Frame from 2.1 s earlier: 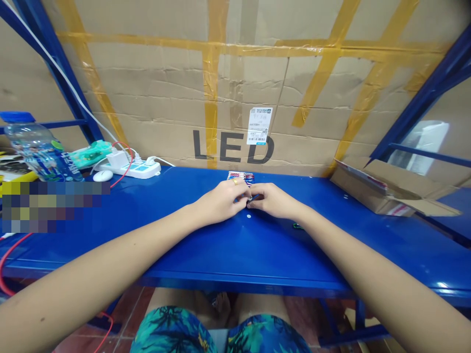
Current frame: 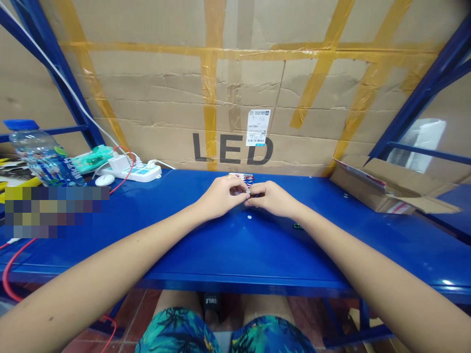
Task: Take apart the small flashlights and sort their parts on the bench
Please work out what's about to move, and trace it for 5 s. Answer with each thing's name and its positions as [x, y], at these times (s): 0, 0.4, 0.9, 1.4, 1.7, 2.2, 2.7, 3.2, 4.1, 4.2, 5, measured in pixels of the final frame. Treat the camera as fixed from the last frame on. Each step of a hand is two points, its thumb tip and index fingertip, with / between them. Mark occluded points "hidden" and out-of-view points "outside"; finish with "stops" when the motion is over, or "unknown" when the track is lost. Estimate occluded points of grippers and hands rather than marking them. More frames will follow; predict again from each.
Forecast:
green flashlight barrel: [248, 197] [221, 174] [214, 171] [209, 168] [208, 169] [226, 179] [222, 184] [229, 187] [237, 189] stops
small metal flashlight head: hidden [205, 199] [205, 199] [205, 199] [207, 200] [231, 178] [233, 182] [233, 187] hidden hidden hidden
left hand: [246, 197]/[247, 195] [219, 165]/[221, 162] [216, 165]/[219, 160] [213, 169]/[215, 163] [212, 170]/[213, 165] [228, 182]/[232, 182] [231, 187]/[231, 187] [231, 187]/[229, 197] [235, 192]/[239, 194] [235, 191]/[239, 195] [237, 191]/[235, 199]
right hand: [246, 203]/[248, 207] [256, 190]/[251, 190] [272, 203]/[285, 207] [212, 201]/[217, 199] [211, 200]/[208, 205] [234, 177]/[234, 179] [237, 183]/[233, 187] [242, 189]/[237, 198] [244, 195]/[245, 194] [244, 195]/[245, 196] [243, 190]/[246, 198]

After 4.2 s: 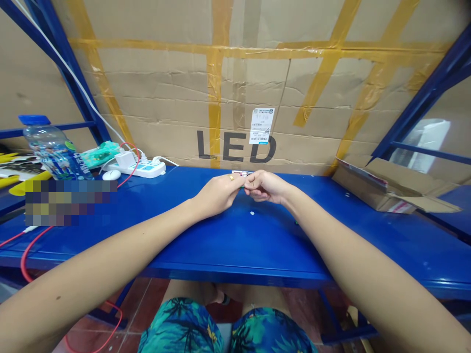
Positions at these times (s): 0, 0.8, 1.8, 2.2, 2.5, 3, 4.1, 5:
green flashlight barrel: [244, 184] [240, 184] [244, 185] [245, 185] [244, 185] [241, 183] [236, 190] [237, 191]
flashlight end cap with green carabiner: [297, 222] [297, 222] [297, 222] [297, 222] [297, 222] [297, 222] [266, 208] [247, 194]
left hand: [239, 187]/[243, 191] [241, 187]/[239, 195] [242, 189]/[245, 192] [242, 189]/[244, 192] [241, 189]/[244, 191] [241, 187]/[247, 187] [245, 193]/[247, 194] [247, 194]/[246, 197]
right hand: [248, 191]/[249, 192] [247, 186]/[250, 194] [246, 189]/[251, 193] [250, 191]/[252, 192] [249, 192]/[252, 192] [240, 185]/[249, 193] [263, 203]/[271, 202] [247, 195]/[254, 197]

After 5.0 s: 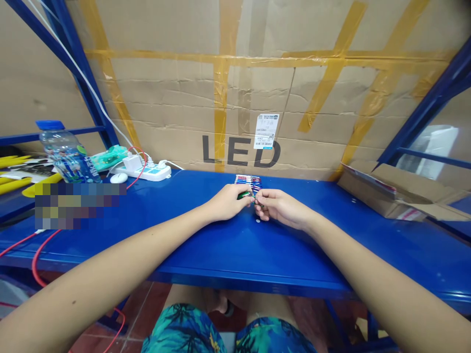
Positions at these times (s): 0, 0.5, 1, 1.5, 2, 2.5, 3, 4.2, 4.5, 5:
green flashlight barrel: [244, 195] [245, 193] [247, 198] [251, 198] [246, 193] [250, 191] [252, 200] [252, 201] [253, 196] [255, 197]
flashlight end cap with green carabiner: [257, 199] [259, 197] [261, 199] [262, 198] [262, 196] [261, 197] [261, 215] [270, 211] [272, 210] [273, 209]
left hand: [253, 198]/[252, 201] [255, 197]/[254, 203] [257, 202]/[255, 197] [252, 201]/[257, 198] [249, 196]/[252, 193] [254, 192]/[251, 192] [260, 191]/[251, 193] [233, 166]/[251, 187] [241, 169]/[253, 189] [254, 196]/[251, 197]
right hand: [254, 199]/[260, 202] [258, 196]/[267, 198] [260, 198]/[264, 199] [262, 199]/[265, 202] [263, 193]/[264, 198] [259, 198]/[259, 195] [251, 203]/[250, 208] [257, 203]/[256, 206] [259, 199]/[260, 203] [257, 199]/[258, 199]

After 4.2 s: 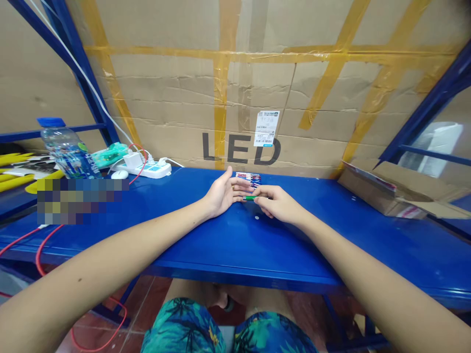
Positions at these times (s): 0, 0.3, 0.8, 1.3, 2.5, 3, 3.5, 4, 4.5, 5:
green flashlight barrel: [250, 198] [251, 193] [253, 194] [250, 194] [251, 200] [251, 198] [244, 201] [240, 197] [230, 188] [242, 184]
flashlight end cap with green carabiner: [268, 208] [270, 207] [271, 206] [263, 195] [260, 201] [260, 198] [261, 198] [260, 204] [262, 199] [265, 209]
left hand: [232, 163]/[250, 184] [240, 167]/[251, 187] [253, 194]/[250, 194] [243, 193]/[250, 191] [256, 203]/[254, 207] [256, 201]/[257, 200] [246, 204]/[249, 206] [236, 197]/[237, 206] [231, 193]/[233, 196] [249, 194]/[249, 191]
right hand: [255, 200]/[254, 203] [257, 196]/[258, 200] [255, 196]/[256, 197] [260, 200]/[264, 198] [259, 201]/[262, 207] [258, 198]/[263, 205] [258, 200]/[264, 204] [255, 204]/[262, 211] [258, 200]/[261, 206] [254, 206]/[253, 194]

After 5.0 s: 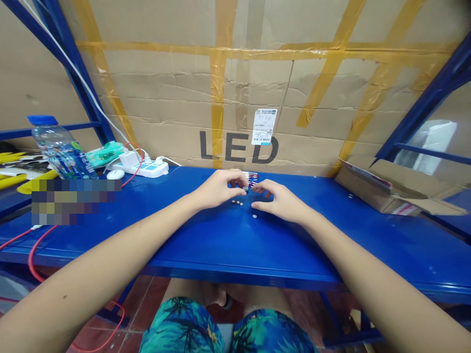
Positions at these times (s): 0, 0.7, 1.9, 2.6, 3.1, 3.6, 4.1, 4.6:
green flashlight barrel: [240, 182] [257, 197] [256, 194] [257, 197] [258, 195] [257, 197] stops
button cell battery: [234, 202] [235, 201] [253, 189] hidden hidden hidden hidden hidden
button cell battery: [238, 203] [238, 203] hidden hidden hidden [239, 202] [246, 188] [252, 190]
left hand: [246, 193]/[247, 190] [234, 201]/[237, 203] [251, 188]/[255, 191] [250, 197]/[258, 198] [247, 192]/[256, 192] [238, 201]/[241, 204] [243, 190]/[244, 191] [251, 191]/[252, 193]
right hand: [252, 205]/[250, 193] [253, 196]/[246, 197] [256, 198]/[249, 198] [257, 198]/[249, 199] [258, 196]/[251, 198] [258, 199]/[250, 199] stops

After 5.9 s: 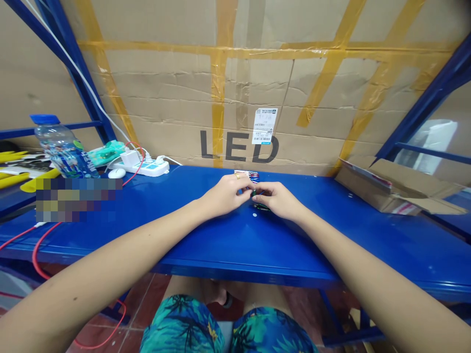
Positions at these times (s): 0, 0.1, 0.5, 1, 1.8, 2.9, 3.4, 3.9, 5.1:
green flashlight barrel: [254, 194] [254, 194] [251, 191] [238, 183] [247, 189] [250, 199] stops
flashlight end cap with green carabiner: [261, 207] [261, 207] [261, 207] [260, 204] [263, 190] [259, 198] stops
left hand: [251, 190]/[255, 192] [251, 190]/[254, 193] [252, 187]/[251, 186] [239, 174]/[243, 172] [252, 192]/[253, 189] [253, 200]/[250, 206] [252, 199]/[251, 203] [254, 200]/[253, 202] [251, 196]/[251, 207]
right hand: [253, 197]/[249, 198] [253, 198]/[249, 197] [249, 197]/[247, 187] [256, 204]/[255, 206] [257, 190]/[257, 193] [261, 197]/[256, 204] [260, 198]/[259, 204] [258, 197]/[261, 202] [263, 197]/[255, 203]

